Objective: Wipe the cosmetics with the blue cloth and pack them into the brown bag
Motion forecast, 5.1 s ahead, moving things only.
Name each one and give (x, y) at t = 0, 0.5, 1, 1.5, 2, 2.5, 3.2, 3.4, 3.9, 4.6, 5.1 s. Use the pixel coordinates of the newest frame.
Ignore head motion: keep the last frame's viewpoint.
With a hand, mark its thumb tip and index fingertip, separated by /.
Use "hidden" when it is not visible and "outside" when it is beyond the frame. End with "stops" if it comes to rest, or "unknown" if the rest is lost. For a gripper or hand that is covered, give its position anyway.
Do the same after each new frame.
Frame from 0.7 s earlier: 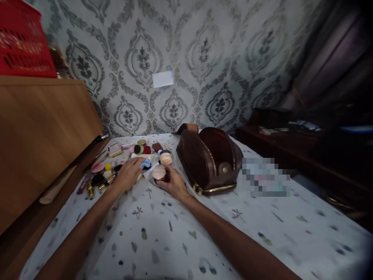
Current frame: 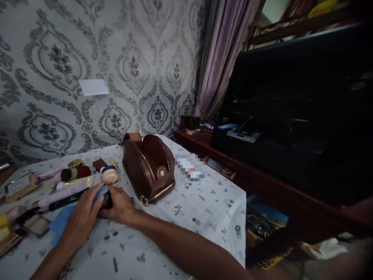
blue cloth: (65, 219) (63, 225) (63, 224) (64, 224) (65, 223) (80, 213) (68, 201) (98, 197) (94, 200) (90, 204) (88, 207)
red jar with rose-gold lid: (106, 200) (106, 201) (108, 201) (107, 200) (106, 200) (106, 200) (100, 198) (105, 202) (102, 200) (100, 200) (97, 204)
left hand: (100, 198)/(102, 185) (106, 204)/(109, 189) (105, 204)/(108, 188) (105, 204)/(108, 189) (106, 202)/(109, 188) (79, 198)/(83, 192) (74, 194)/(69, 204) (100, 204)/(98, 193) (91, 206)/(93, 195) (88, 205)/(88, 200) (92, 205)/(94, 196)

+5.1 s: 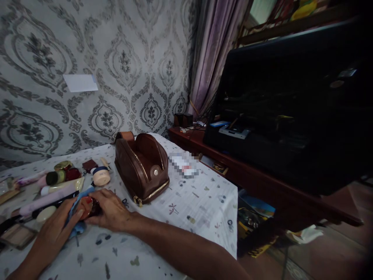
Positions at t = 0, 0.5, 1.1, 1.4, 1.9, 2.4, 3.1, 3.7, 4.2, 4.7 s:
blue cloth: (77, 212) (73, 215) (65, 218) (62, 215) (66, 211) (36, 228) (36, 228) (44, 228) outside outside
red jar with rose-gold lid: (87, 208) (95, 198) (87, 208) (87, 206) (109, 186) (107, 189) (89, 217) (85, 221) (88, 219) (88, 219)
left hand: (81, 209)/(84, 200) (69, 199)/(72, 208) (68, 200)/(69, 212) (64, 201)/(64, 210) (61, 208)/(64, 206) (100, 203)/(104, 200) (84, 235)/(78, 204) (44, 235)/(57, 217) (0, 229)/outside (13, 230)/(13, 233)
right hand: (84, 225)/(85, 198) (81, 213)/(88, 198) (80, 227)/(85, 201) (84, 209)/(90, 198) (111, 177)/(108, 179) (109, 178)/(107, 181) (95, 201)/(95, 192) (91, 218)/(84, 205) (84, 202)/(85, 189) (88, 186)/(86, 185)

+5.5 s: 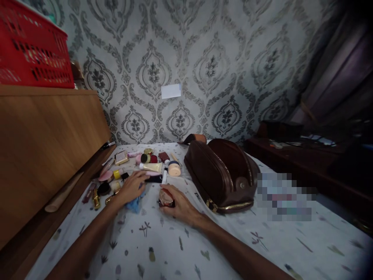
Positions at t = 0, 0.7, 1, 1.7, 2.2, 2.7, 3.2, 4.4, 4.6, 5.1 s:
blue cloth: (134, 204) (134, 204) (134, 204) (135, 183) (160, 160) (156, 149) (150, 150) (163, 184) (164, 187) (160, 196)
red jar with rose-gold lid: (166, 198) (170, 194) (174, 187) stops
frosted jar with gold lid: (148, 152) (148, 152) (148, 152) (148, 152) (148, 152) (149, 151) (150, 151) (160, 190) (161, 194) (159, 206)
green jar with dark lid: (145, 159) (142, 157) (127, 164) (127, 167) stops
left hand: (143, 183)/(149, 177) (143, 162)/(146, 157) (127, 162)/(124, 161) (125, 180)/(132, 178) (150, 161)/(153, 159) (153, 152)/(151, 148) (148, 148)/(147, 143) (156, 183)/(155, 170) (156, 184)/(157, 180) (153, 188)/(160, 187)
right hand: (161, 209)/(159, 186) (168, 201)/(164, 183) (170, 192)/(170, 176) (172, 192)/(171, 178) (173, 192)/(171, 177) (173, 192)/(172, 176) (173, 192)/(172, 177) (173, 188)/(169, 182) (168, 194)/(167, 183) (159, 219)/(157, 194)

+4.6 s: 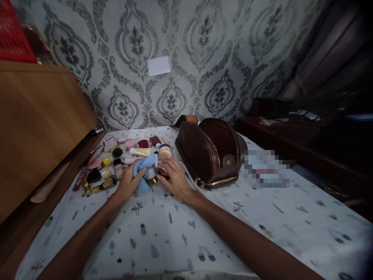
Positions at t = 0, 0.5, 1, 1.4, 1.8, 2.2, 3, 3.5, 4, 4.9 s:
blue cloth: (143, 169) (140, 178) (136, 183) (133, 181) (133, 180) (133, 179) (137, 181) (133, 186) (140, 193) (139, 193)
frosted jar with gold lid: (151, 177) (149, 187) (145, 193) (145, 192) (147, 189) (148, 192) (148, 188) (149, 188) (152, 190) (152, 191)
left hand: (145, 167)/(147, 163) (141, 172)/(150, 170) (144, 174)/(149, 175) (140, 172)/(145, 170) (141, 173)/(146, 172) (139, 172)/(143, 169) (142, 180)/(146, 181) (143, 181)/(140, 184) (150, 191)/(153, 178) (149, 179)/(148, 179)
right hand: (157, 176)/(156, 166) (150, 199)/(147, 177) (155, 189)/(148, 173) (147, 202)/(147, 183) (158, 194)/(146, 179) (146, 208)/(144, 184) (146, 202)/(148, 177) (146, 202)/(147, 180) (145, 205)/(149, 169) (144, 208)/(148, 166)

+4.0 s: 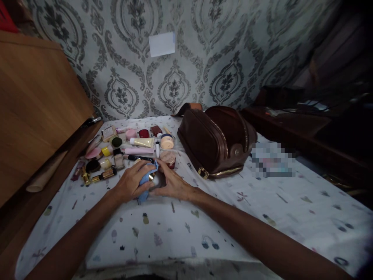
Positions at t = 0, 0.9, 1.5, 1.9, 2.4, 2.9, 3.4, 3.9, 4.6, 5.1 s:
frosted jar with gold lid: (155, 180) (155, 180) (153, 175) (152, 175) (153, 176) (150, 175) (149, 185) (153, 179) (154, 180) (157, 181)
left hand: (153, 181)/(156, 168) (152, 168)/(151, 169) (150, 171)/(151, 166) (151, 177)/(151, 167) (148, 170)/(148, 165) (144, 173)/(146, 161) (142, 167)/(143, 165) (141, 161)/(145, 160) (148, 168)/(146, 174) (152, 173)/(154, 175)
right hand: (148, 195)/(151, 159) (146, 197)/(151, 155) (150, 183)/(153, 159) (152, 180)/(153, 158) (148, 194)/(149, 165) (148, 189)/(151, 162) (146, 204)/(143, 175) (149, 195)/(151, 172) (151, 194)/(151, 171) (156, 193)/(155, 171)

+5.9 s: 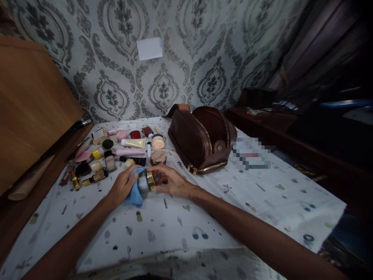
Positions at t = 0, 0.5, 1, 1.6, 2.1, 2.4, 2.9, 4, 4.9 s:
blue cloth: (135, 189) (137, 181) (137, 190) (139, 185) (138, 187) (137, 184) (137, 184) (139, 182) (142, 180)
left hand: (139, 171)/(141, 173) (149, 195)/(145, 164) (144, 180)/(145, 172) (149, 193)/(147, 169) (141, 179)/(144, 170) (140, 180)/(144, 171) (144, 186)/(145, 169) (147, 185)/(146, 166) (148, 188)/(149, 166)
right hand: (151, 192)/(146, 172) (151, 182)/(150, 173) (150, 191)/(147, 170) (149, 183)/(150, 175) (151, 195)/(147, 168) (150, 192)/(148, 169) (149, 191)/(149, 169) (150, 187)/(148, 166) (149, 185)/(149, 168)

